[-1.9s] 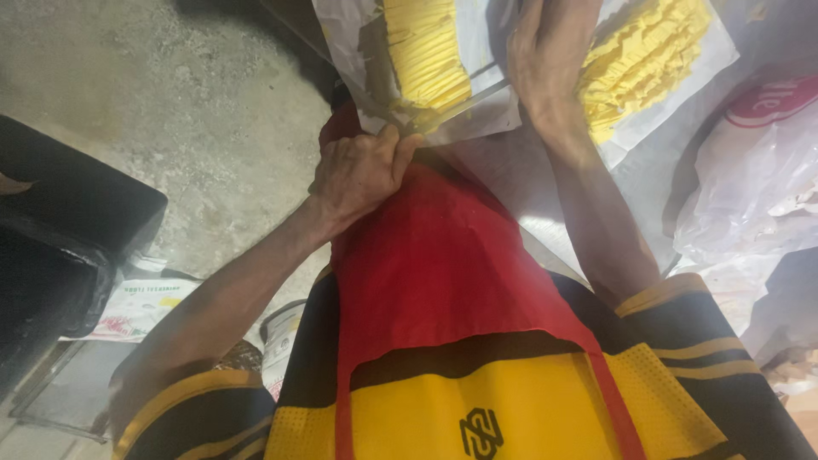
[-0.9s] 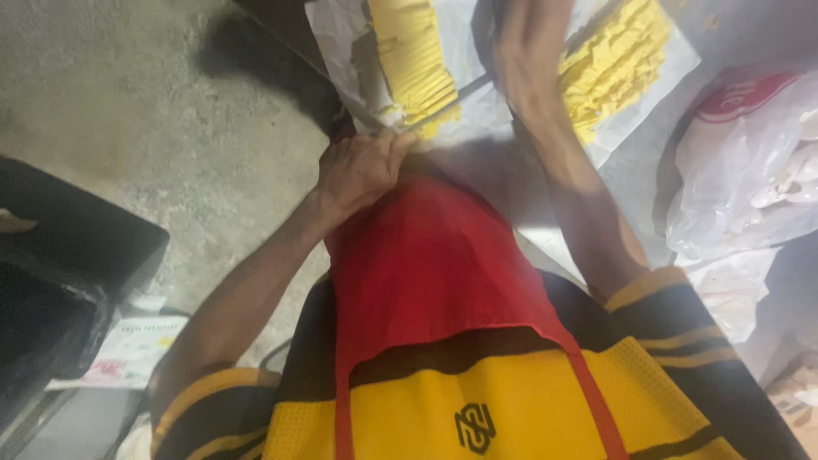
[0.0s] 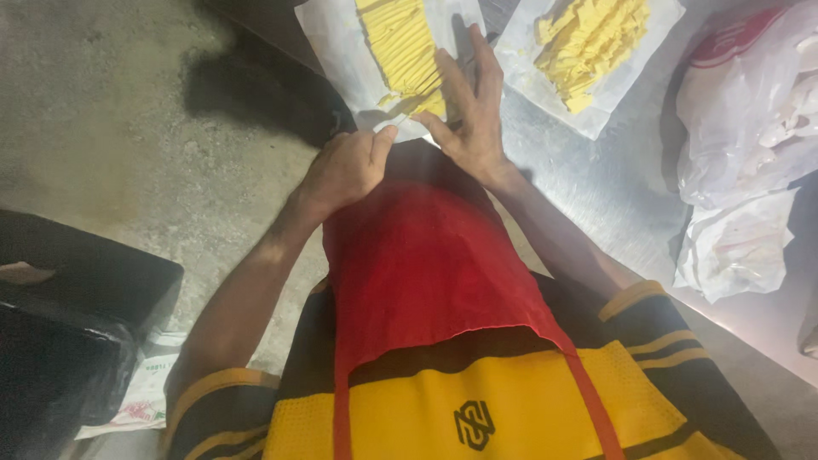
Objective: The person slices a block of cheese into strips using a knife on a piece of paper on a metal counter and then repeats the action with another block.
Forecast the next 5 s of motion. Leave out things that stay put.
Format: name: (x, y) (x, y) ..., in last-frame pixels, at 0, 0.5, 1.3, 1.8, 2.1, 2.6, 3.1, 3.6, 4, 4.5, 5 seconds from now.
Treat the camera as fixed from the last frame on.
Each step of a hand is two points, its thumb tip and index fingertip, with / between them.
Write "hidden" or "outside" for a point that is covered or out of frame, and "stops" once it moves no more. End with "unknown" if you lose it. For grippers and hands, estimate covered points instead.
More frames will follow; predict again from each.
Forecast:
green-handled knife: (419, 107) (449, 89) (376, 72) (356, 34) (339, 10) outside outside outside (342, 1) outside outside
sliced yellow cheese block: (403, 49) (403, 49) (403, 49) (403, 49) (403, 49) outside outside outside outside stops
white paper sheet: (394, 57) (394, 57) (394, 57) (394, 57) (394, 57) outside outside outside (436, 2) stops
small cheese strip: hidden (462, 92) (483, 38) hidden hidden hidden hidden hidden hidden hidden hidden
left hand: (388, 131)/(382, 159) (416, 128)/(397, 148) (368, 97)/(377, 120) (345, 103)/(359, 121) (359, 63)/(347, 71) outside outside (344, 14)/(345, 16) (375, 67)/(363, 53) (407, 56)/(389, 27) (403, 38)/(384, 8)
right hand: (415, 114)/(444, 54) (454, 105)/(499, 56) (489, 48)/(488, 23) (475, 45)/(472, 17) outside outside outside (428, 27)/outside (437, 68)/outside stops

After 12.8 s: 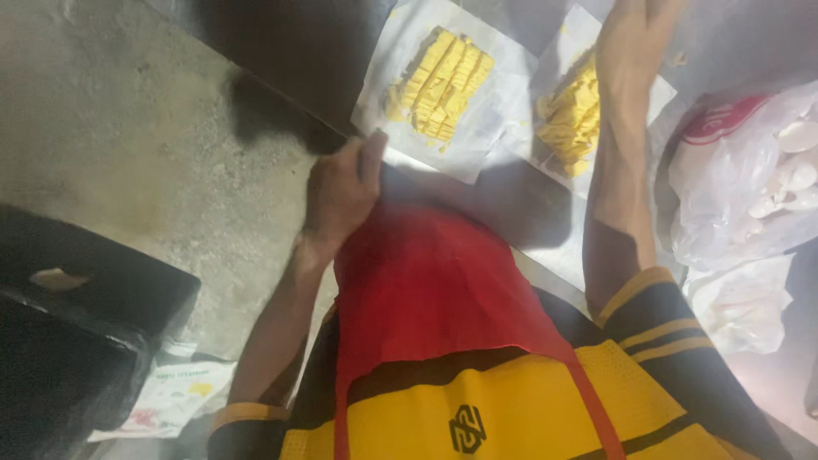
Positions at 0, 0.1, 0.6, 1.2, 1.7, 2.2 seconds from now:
green-handled knife: (362, 102) (380, 102) (376, 38) (336, 30) stops
sliced yellow cheese block: (442, 84) (442, 84) (442, 84) (404, 121) (416, 69) (406, 53)
white paper sheet: (442, 89) (442, 89) (442, 89) (408, 126) (420, 60) (412, 50)
left hand: (381, 140)/(371, 158) (375, 133)/(362, 149) (322, 40)/(305, 29) (368, 57)/(352, 44) (400, 39)/(403, 16) (395, 5)/outside
right hand: outside (622, 19)/(634, 1) (542, 172)/(532, 157) (438, 178)/(448, 185) (403, 115)/(433, 77) (401, 94)/(418, 70)

